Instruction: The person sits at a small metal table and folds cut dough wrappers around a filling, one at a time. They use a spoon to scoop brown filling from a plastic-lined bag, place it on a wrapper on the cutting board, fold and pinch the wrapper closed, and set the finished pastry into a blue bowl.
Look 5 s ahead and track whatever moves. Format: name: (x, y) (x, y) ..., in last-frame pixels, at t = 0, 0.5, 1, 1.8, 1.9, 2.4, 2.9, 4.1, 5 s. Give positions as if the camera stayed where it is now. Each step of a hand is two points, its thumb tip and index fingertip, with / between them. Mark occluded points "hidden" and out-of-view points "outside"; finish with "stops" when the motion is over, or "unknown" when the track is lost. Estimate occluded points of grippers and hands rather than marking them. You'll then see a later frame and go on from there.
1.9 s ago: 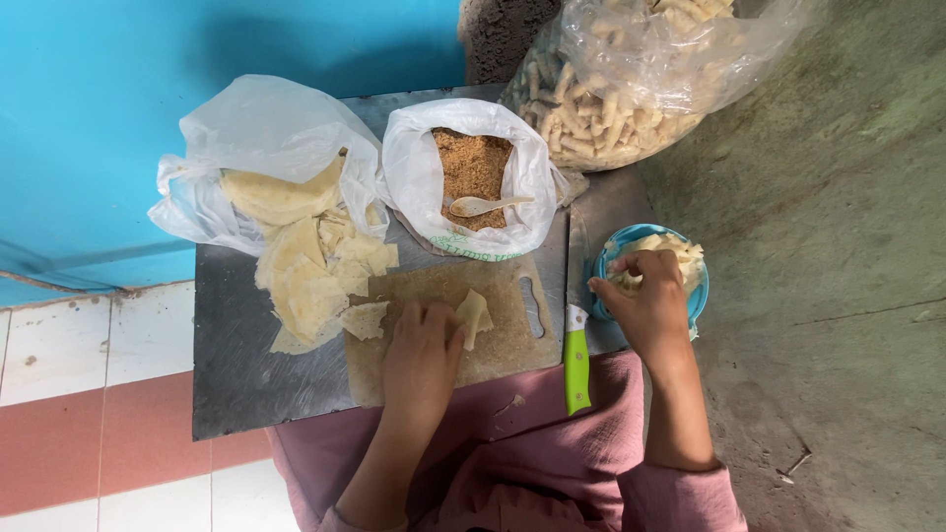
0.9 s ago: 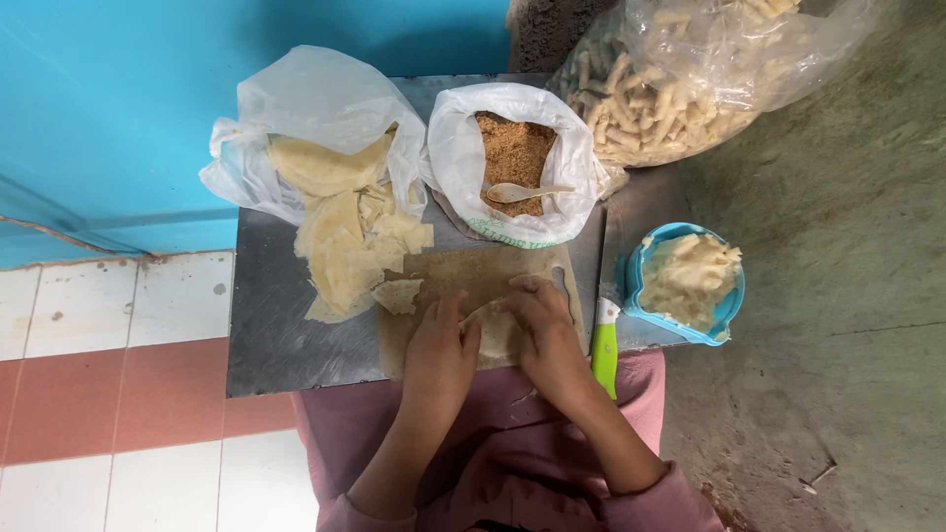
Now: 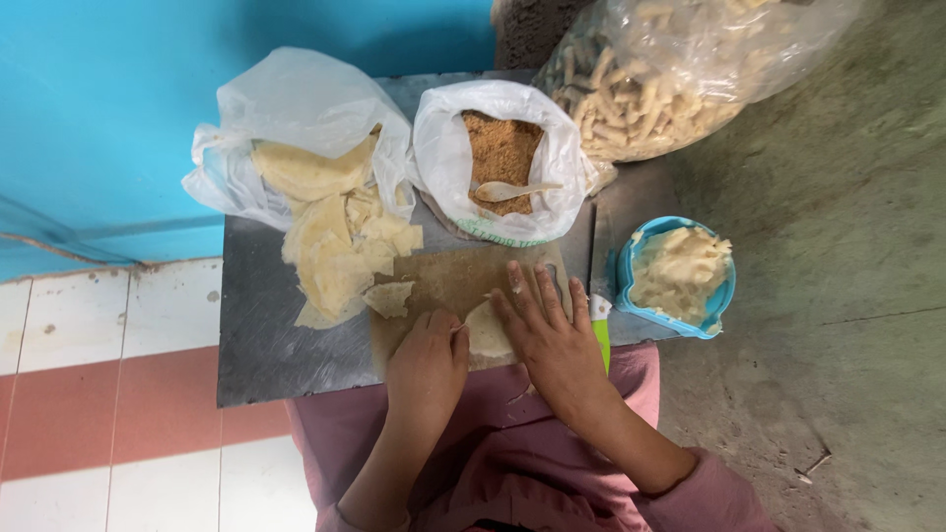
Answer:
small translucent plastic spoon: (508, 191) (508, 191) (508, 191) (508, 191) (501, 189) (490, 182) (520, 195) (525, 248) (506, 252)
triangular dough wrapper: (488, 330) (522, 313) (508, 313) (482, 306) stops
left hand: (463, 330)/(453, 329) (527, 308)/(514, 304) (505, 303)/(495, 299) (459, 316)/(452, 306) (459, 315)/(452, 305) (455, 313)/(453, 307) (451, 323)/(447, 312) (448, 327)/(441, 324) (461, 325)/(457, 318)
right hand: (521, 345)/(498, 288) (646, 333)/(657, 303) (602, 299)/(609, 268) (539, 192)/(522, 147) (541, 193)/(524, 150) (514, 176)/(518, 124) (551, 189)/(566, 148) (571, 242)/(588, 208) (550, 296)/(535, 272)

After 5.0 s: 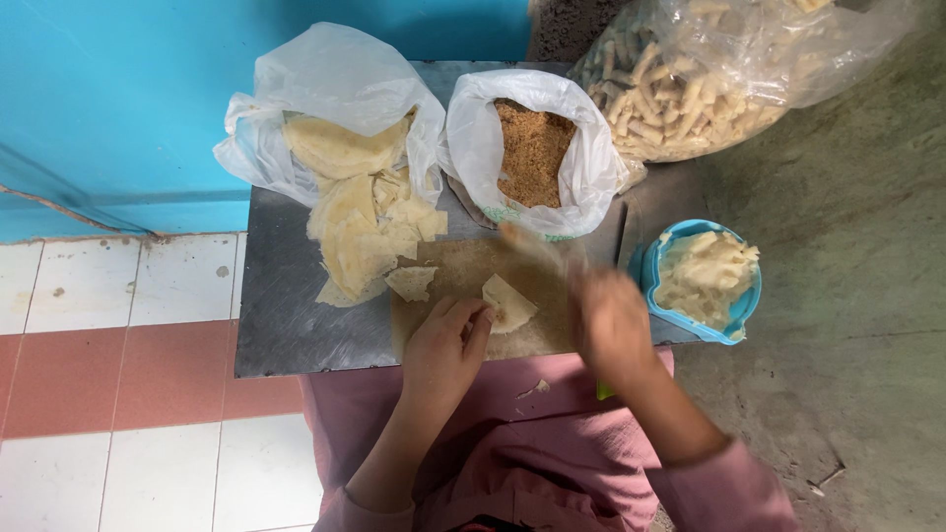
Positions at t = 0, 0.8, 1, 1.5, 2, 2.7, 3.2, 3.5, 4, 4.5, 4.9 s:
small translucent plastic spoon: (535, 247) (524, 181) stops
triangular dough wrapper: (506, 304) (500, 306) (498, 301) (493, 298) (498, 304) (499, 295) (492, 296) (493, 288) (489, 289) (486, 275) (495, 242)
left hand: (485, 316)/(482, 309) (482, 322)/(479, 315) (483, 321)/(478, 312) (486, 319)/(487, 309) (494, 343)/(489, 314) (491, 313)/(482, 305) (482, 305)/(477, 300) (482, 311)/(482, 301) (467, 312)/(475, 272) (425, 287)/(433, 230) (388, 297)/(379, 255)
right hand: (578, 293)/(567, 268) (523, 313)/(545, 236) (515, 309)/(530, 235) (506, 319)/(511, 257) (519, 335)/(511, 289) (508, 312)/(520, 258) (504, 308)/(518, 253) (504, 307)/(505, 258) (509, 316)/(501, 264) (497, 289)/(497, 230) (511, 254)/(522, 194)

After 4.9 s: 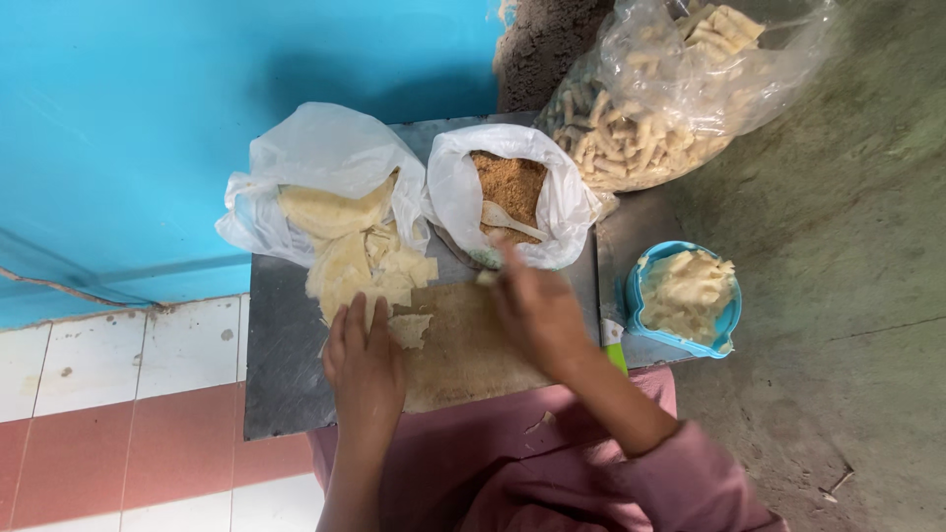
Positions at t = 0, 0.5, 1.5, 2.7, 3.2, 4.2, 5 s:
triangular dough wrapper: hidden hidden hidden (461, 357) (524, 347) (489, 376) (490, 378)
left hand: (391, 341)/(380, 302) (388, 332)/(386, 308) (342, 313)/(333, 304) (440, 342)/(441, 311) (519, 344)/(513, 335) (473, 373)/(468, 359) (465, 377)/(460, 358)
right hand: (504, 288)/(507, 231) (711, 54)/outside (376, 265)/(356, 219) (473, 358)/(482, 271) (681, 344)/(676, 317) (523, 386)/(498, 352) (663, 393)/(669, 336)

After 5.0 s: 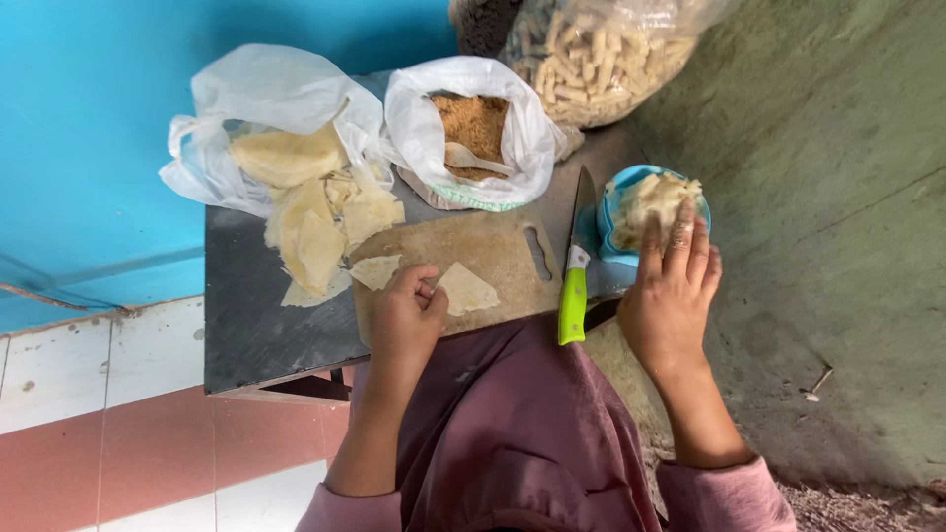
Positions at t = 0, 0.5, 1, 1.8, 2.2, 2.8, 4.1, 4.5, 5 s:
small translucent plastic spoon: (471, 160) (471, 160) (470, 163) (472, 155) (495, 155) (512, 156) (480, 266) (482, 260) (484, 258)
triangular dough wrapper: (466, 290) (474, 293) (475, 269) (464, 268) stops
left hand: (440, 290)/(433, 272) (451, 291)/(439, 278) (452, 268)/(442, 270) (436, 263)/(436, 260) (437, 263)/(438, 262) (439, 268)/(439, 270) (432, 279)/(428, 277) stops
right hand: (641, 283)/(643, 219) (628, 274)/(622, 246) (504, 163)/(507, 153) (497, 137)/(491, 135) (531, 137)/(522, 134) (546, 142)/(540, 138) (518, 253)/(511, 247) (515, 257)/(505, 248) (524, 246)/(513, 239)

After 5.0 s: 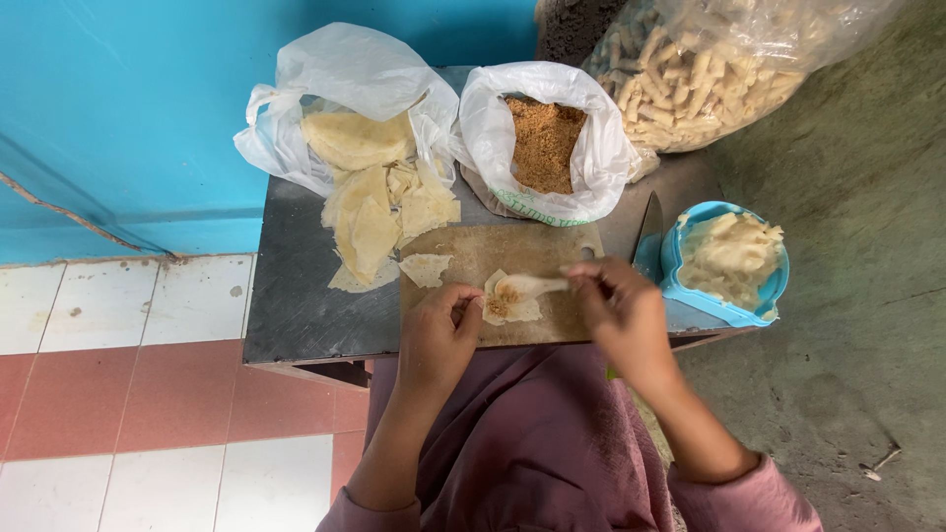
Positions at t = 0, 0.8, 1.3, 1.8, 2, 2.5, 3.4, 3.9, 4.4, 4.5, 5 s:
small translucent plastic spoon: (534, 285) (551, 173) stops
triangular dough wrapper: (508, 300) (501, 299) (500, 299) (497, 298) (497, 297) (498, 293) (497, 293) (501, 294) (498, 280) (499, 273) (500, 226)
left hand: (479, 299)/(478, 293) (483, 307)/(479, 299) (483, 307)/(478, 298) (483, 311)/(481, 302) (481, 324)/(485, 302) (490, 315)/(486, 305) (487, 302)/(482, 296) (492, 308)/(491, 295) (482, 292)/(489, 248) (481, 284)/(490, 236) (378, 255)/(349, 204)
right hand: (581, 281)/(570, 271) (521, 298)/(533, 293) (519, 293)/(518, 275) (514, 304)/(517, 295) (528, 336)/(514, 311) (509, 302)/(516, 296) (509, 300)/(512, 294) (510, 307)/(514, 295) (527, 306)/(510, 256) (526, 291)/(513, 240) (523, 234)/(525, 218)

